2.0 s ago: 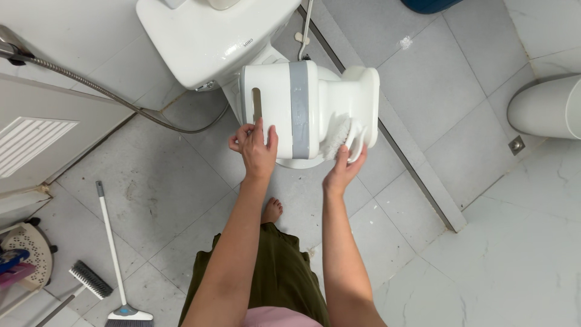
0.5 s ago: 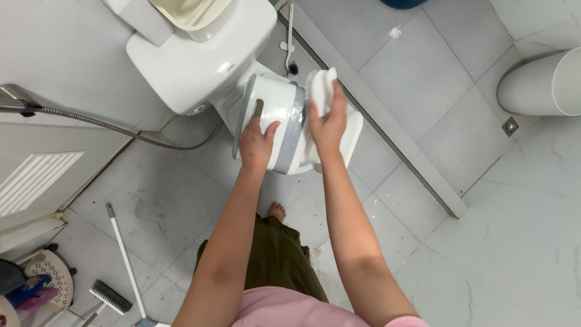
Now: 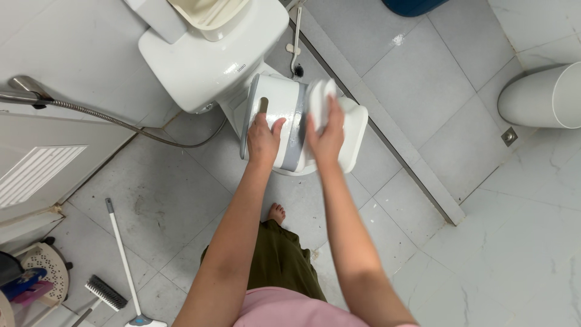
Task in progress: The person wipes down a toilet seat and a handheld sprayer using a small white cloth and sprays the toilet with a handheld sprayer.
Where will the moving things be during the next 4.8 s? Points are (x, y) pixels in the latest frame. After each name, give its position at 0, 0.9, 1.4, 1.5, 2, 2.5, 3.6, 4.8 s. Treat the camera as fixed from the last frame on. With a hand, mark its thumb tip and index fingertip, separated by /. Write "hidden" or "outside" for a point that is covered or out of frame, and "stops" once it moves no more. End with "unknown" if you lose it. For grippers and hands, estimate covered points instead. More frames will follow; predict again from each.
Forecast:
small white scrub brush: (320, 102) (305, 122) (329, 114) (334, 124) (348, 115) (351, 119) (349, 149) (361, 162)
left hand: (284, 120)/(265, 116) (284, 111)/(276, 111) (303, 128)/(260, 100) (300, 127)/(255, 97) (303, 131)/(262, 99) (301, 128)/(265, 104) (299, 116)/(262, 94) (300, 118)/(263, 97)
right hand: (312, 117)/(334, 98) (295, 142)/(309, 122) (318, 123)/(343, 113) (323, 128)/(348, 118) (341, 132)/(348, 111) (345, 138)/(353, 117) (337, 165)/(342, 149) (359, 163)/(375, 163)

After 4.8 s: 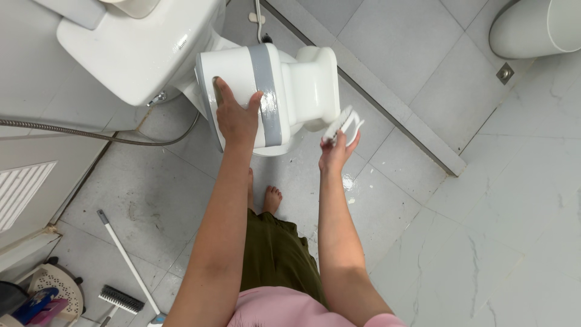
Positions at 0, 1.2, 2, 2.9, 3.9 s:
white and grey child's potty: (270, 94) (266, 99) (269, 107) (281, 107) (300, 108)
small white scrub brush: (343, 127) (320, 82) (331, 100) (354, 119) (323, 118)
left hand: (262, 91)/(216, 75) (262, 103)/(217, 85) (267, 106)/(236, 92) (257, 119)/(217, 100) (272, 126)/(269, 122)
right hand: (340, 129)/(359, 125) (309, 104)/(327, 73) (320, 113)/(336, 88) (363, 133)/(348, 117) (332, 125)/(319, 115)

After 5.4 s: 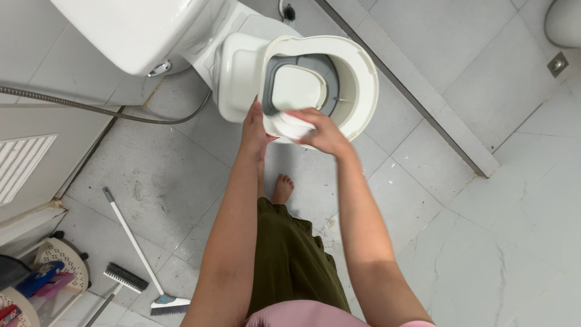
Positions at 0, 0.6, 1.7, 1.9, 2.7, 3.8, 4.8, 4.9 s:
white and grey child's potty: (301, 88) (300, 83) (301, 78) (302, 75) (301, 81) (301, 70) (292, 62) (293, 60)
small white scrub brush: (291, 125) (278, 115) (311, 136) (289, 119) (290, 139) (257, 114) (241, 84) (243, 109)
left hand: (255, 102)/(263, 96) (254, 93)/(257, 87) (273, 120)/(281, 117) (265, 117)/(277, 114) (258, 86)/(263, 90) (224, 97)/(250, 88) (249, 131)/(237, 102) (249, 130)/(238, 103)
right hand: (299, 147)/(284, 113) (278, 136)/(284, 102) (311, 152)/(305, 122) (290, 140)/(286, 108) (296, 160)/(281, 130) (263, 136)/(250, 102) (245, 100)/(238, 60) (249, 123)/(233, 85)

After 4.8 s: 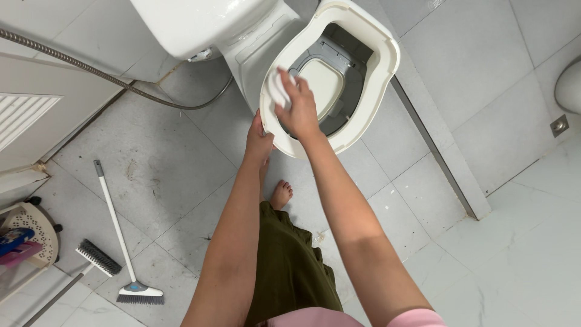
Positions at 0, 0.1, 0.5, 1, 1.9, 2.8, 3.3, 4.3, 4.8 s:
white and grey child's potty: (327, 77) (327, 76) (333, 79) (332, 79) (336, 99) (313, 79) (322, 91) (328, 97) (323, 95)
small white scrub brush: (280, 89) (275, 113) (283, 110) (284, 134) (302, 148) (289, 142) (302, 162) (294, 139) (330, 146)
left hand: (272, 135)/(265, 105) (272, 135)/(266, 106) (274, 138)/(270, 105) (256, 113)/(273, 110) (277, 132)/(277, 122) (274, 152)/(271, 139) (272, 148)/(281, 148) (292, 167)/(286, 151) (285, 162)/(282, 156)
right hand: (279, 105)/(283, 66) (277, 127)/(272, 89) (282, 132)/(279, 94) (287, 153)/(275, 117) (309, 167)/(292, 137) (292, 156)/(290, 125) (306, 179)/(294, 152) (289, 148)/(306, 130) (330, 166)/(332, 137)

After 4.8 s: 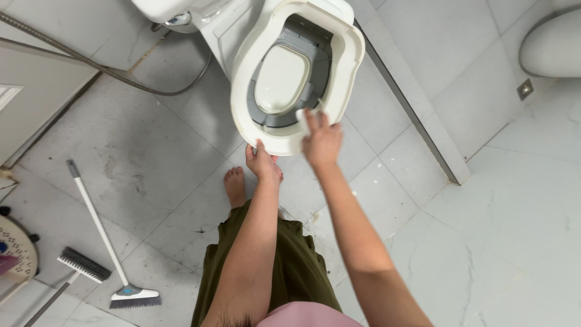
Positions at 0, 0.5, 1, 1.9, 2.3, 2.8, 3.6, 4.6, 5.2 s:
white and grey child's potty: (296, 71) (294, 69) (291, 73) (276, 78) (277, 80) (281, 77) (277, 75) (269, 70) (269, 70)
small white scrub brush: (307, 120) (310, 118) (319, 99) (321, 91) (317, 65) (328, 92) (323, 124) (123, 109) (79, 100)
left hand: (263, 143)/(259, 137) (269, 139)/(273, 136) (254, 140)/(259, 138) (322, 143)/(295, 114) (299, 141)/(299, 121) (302, 139)/(300, 122) (300, 144)/(281, 130) (106, 94)/(115, 90) (24, 80)/(50, 89)
right hand: (309, 141)/(308, 110) (310, 142)/(306, 113) (330, 118)/(316, 96) (320, 114)/(314, 87) (331, 85)/(306, 66) (326, 116)/(322, 86) (342, 121)/(327, 115) (80, 64)/(86, 44) outside

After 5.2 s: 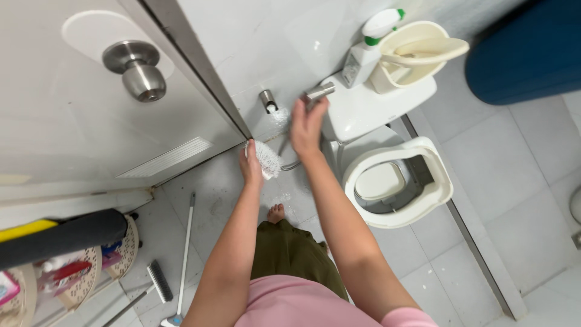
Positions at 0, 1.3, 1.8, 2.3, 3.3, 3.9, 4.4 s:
small white scrub brush: (265, 160) (389, 185) (386, 179) (386, 178) (381, 185) (377, 167) (368, 160)
metal handheld sprayer with hose: (315, 96) (393, 226) (391, 212) (395, 210) (394, 205) (391, 188) (381, 180)
left hand: (251, 142)/(246, 147) (395, 191)/(389, 193) (376, 186)/(375, 183) (374, 186)/(376, 183) (396, 181)/(384, 185) (381, 181)/(377, 181) (373, 179)/(365, 177)
right hand: (299, 103)/(311, 92) (390, 234)/(379, 227) (388, 215)/(378, 209) (392, 214)/(380, 207) (390, 209)/(383, 200) (423, 211)/(407, 182) (399, 172)/(397, 164)

